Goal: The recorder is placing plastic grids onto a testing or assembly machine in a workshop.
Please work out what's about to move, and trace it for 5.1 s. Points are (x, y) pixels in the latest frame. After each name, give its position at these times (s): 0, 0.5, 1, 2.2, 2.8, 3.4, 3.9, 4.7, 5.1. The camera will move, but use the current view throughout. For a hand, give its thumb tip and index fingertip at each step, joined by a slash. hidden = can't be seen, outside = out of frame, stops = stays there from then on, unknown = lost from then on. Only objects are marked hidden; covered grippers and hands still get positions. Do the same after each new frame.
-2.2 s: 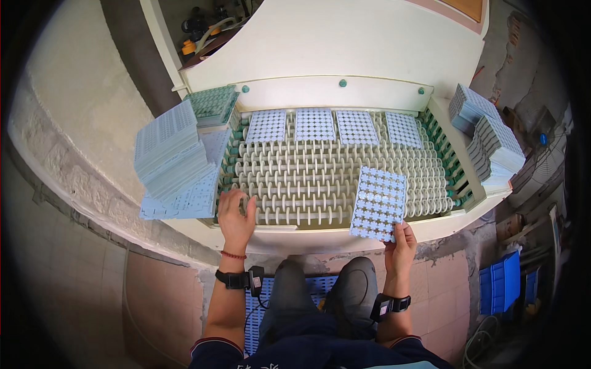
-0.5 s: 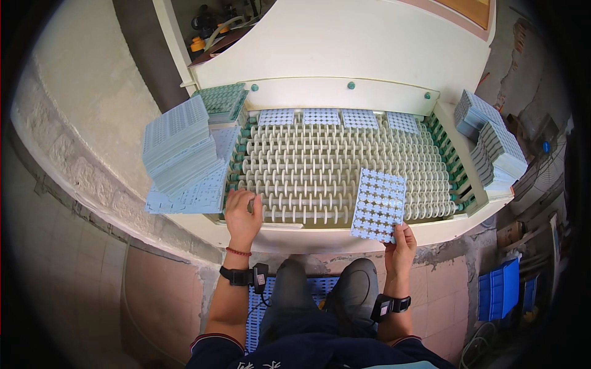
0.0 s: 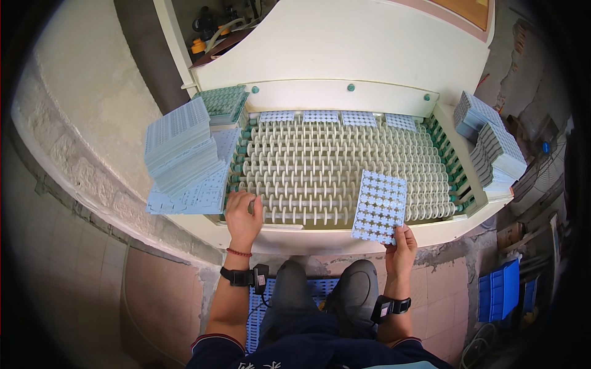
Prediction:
pale blue perforated grid: (380, 208) (370, 211) (281, 236) (277, 203) (237, 188) stops
small stack of pale blue grids: (503, 142) (503, 142) (503, 142) (507, 145) (506, 146) (430, 169) (393, 197) (260, 239) (267, 246)
pale blue perforated grid: hidden hidden hidden hidden hidden hidden hidden (385, 179) (332, 176)
left hand: (258, 199)/(253, 199) (266, 208)/(261, 203) (268, 241)/(271, 234) (277, 229)/(266, 210) (269, 243)/(259, 226) (303, 246)/(319, 246) (314, 245)/(331, 244) (253, 263)/(255, 246) (250, 263)/(257, 251)
right hand: (401, 227)/(397, 226) (392, 223)/(388, 222) (327, 228)/(323, 222) (503, 152)/(509, 160) (515, 166)/(511, 166) (439, 212)/(437, 210) (411, 226)/(408, 226) (377, 200)/(386, 191) (336, 199)/(340, 186)

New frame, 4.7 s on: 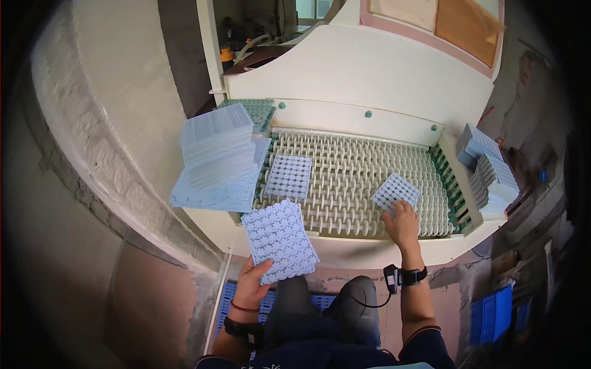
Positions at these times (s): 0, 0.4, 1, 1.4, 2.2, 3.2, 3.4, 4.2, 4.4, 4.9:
small stack of pale blue grids: (280, 241) (282, 248) (279, 251) (288, 254) (290, 255) (310, 261) (314, 264) (316, 266) (315, 265) (315, 260)
pale blue perforated grid: (395, 195) (350, 189) (349, 169) stops
pale blue perforated grid: hidden hidden (314, 228) (386, 193) (394, 172) stops
pale blue perforated grid: hidden hidden hidden hidden (412, 190) (453, 185) stops
left hand: (271, 262)/(273, 247) (266, 263)/(274, 253) (275, 261)/(282, 251) (264, 260)/(277, 253) (275, 267)/(282, 259) (282, 266)/(292, 262) (286, 267)/(296, 264) (290, 270)/(300, 266) stops
right hand: (385, 215)/(393, 208) (348, 212)/(352, 201) (349, 241)/(347, 245) (407, 205)/(412, 205) (432, 208)/(429, 212) (333, 284)/(331, 288) stops

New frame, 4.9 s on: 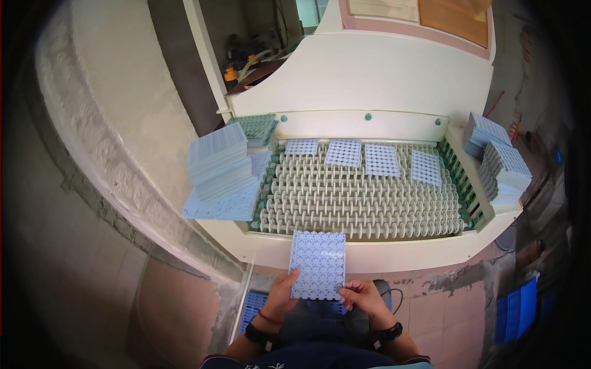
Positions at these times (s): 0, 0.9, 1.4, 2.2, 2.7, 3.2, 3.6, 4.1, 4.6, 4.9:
small stack of pale blue grids: (318, 265) (297, 242) (302, 213) (296, 203) (296, 203) hidden hidden hidden hidden hidden
pale blue perforated grid: hidden (334, 248) (347, 220) (344, 208) (344, 208) hidden hidden hidden hidden hidden
left hand: (296, 271)/(307, 268) (283, 246)/(294, 244) (311, 242)/(303, 221) (308, 240)/(298, 216) (220, 319)/(208, 311) (161, 354)/(158, 352) (117, 324)/(116, 323) (78, 285)/(81, 287) (87, 214)/(89, 214) (114, 171)/(115, 171)
right hand: (341, 290)/(339, 293) (359, 273)/(355, 278) (365, 245)/(373, 239) (328, 266)/(328, 250) (285, 308)/(277, 308) (174, 330)/(172, 330) (125, 302)/(126, 303) (92, 253)/(93, 254) (114, 195)/(116, 197) (139, 170)/(141, 171)

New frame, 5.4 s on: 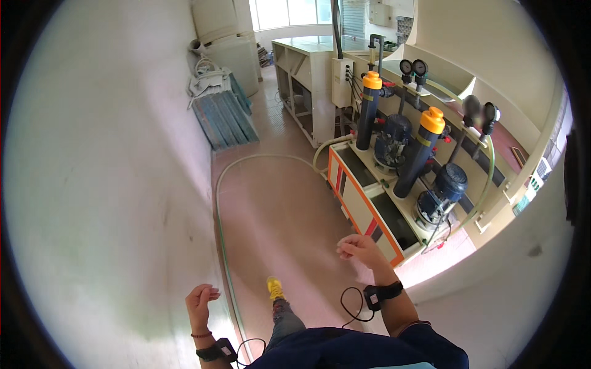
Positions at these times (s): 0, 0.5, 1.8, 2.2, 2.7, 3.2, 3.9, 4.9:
red valve handle: hidden (335, 104) (367, 107) (367, 106) (368, 106) (368, 106) (366, 101) (365, 101)
left hand: (207, 288)/(211, 287) (260, 138)/(263, 143) (367, 106)/(370, 112) (369, 104)/(371, 111) (368, 105)/(371, 110) (369, 106)/(370, 109) stops
right hand: (343, 244)/(339, 246) (365, 161)/(364, 164) (353, 151)/(351, 152) (351, 156)/(350, 157) (357, 159)/(356, 160) (356, 158)/(355, 160) (349, 158)/(348, 160) (353, 160)/(352, 161)

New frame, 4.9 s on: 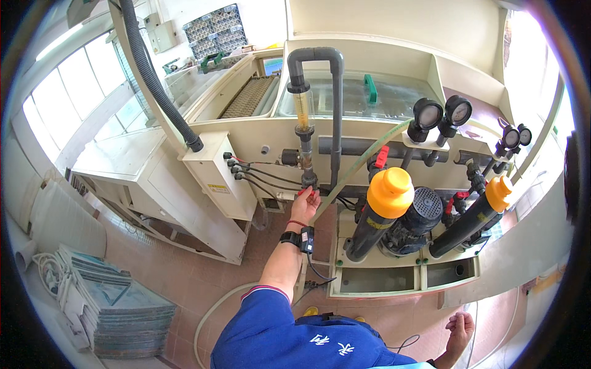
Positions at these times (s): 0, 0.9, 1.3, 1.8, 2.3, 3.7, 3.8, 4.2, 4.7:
left hand: (310, 187)/(309, 191) (310, 187)/(309, 192) (309, 187)/(309, 191) (309, 187)/(309, 192) (306, 192)/(312, 197) (527, 312)/(526, 314) (533, 312)/(532, 314) (544, 287)/(544, 289) (549, 251)/(549, 252)
right hand: (462, 315)/(459, 315) (461, 317)/(458, 318) (459, 316)/(457, 316) (459, 314)/(456, 315) (453, 333)/(449, 334) unknown

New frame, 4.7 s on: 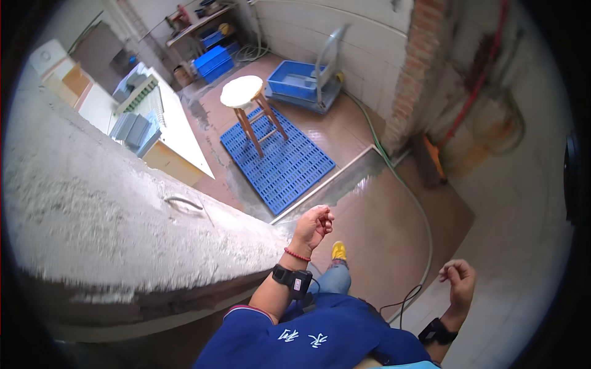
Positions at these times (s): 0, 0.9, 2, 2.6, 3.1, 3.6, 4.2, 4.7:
wooden stool with white seat: (248, 104) (248, 104) (248, 104) hidden hidden hidden (238, 122) (243, 123)
left hand: (324, 207)/(326, 210) (250, 136)/(254, 137) (188, 96)/(191, 95) (167, 105)/(170, 102) (169, 108)/(170, 106) (182, 109)/(186, 108) (158, 126)/(152, 126) (161, 130)/(154, 133)
right hand: (450, 266)/(447, 267) (383, 64)/(383, 68) (195, 59)/(197, 61) (147, 67)/(149, 67) (138, 73)/(140, 69) (165, 85)/(164, 86) (233, 111)/(239, 112) (238, 118)/(244, 118)

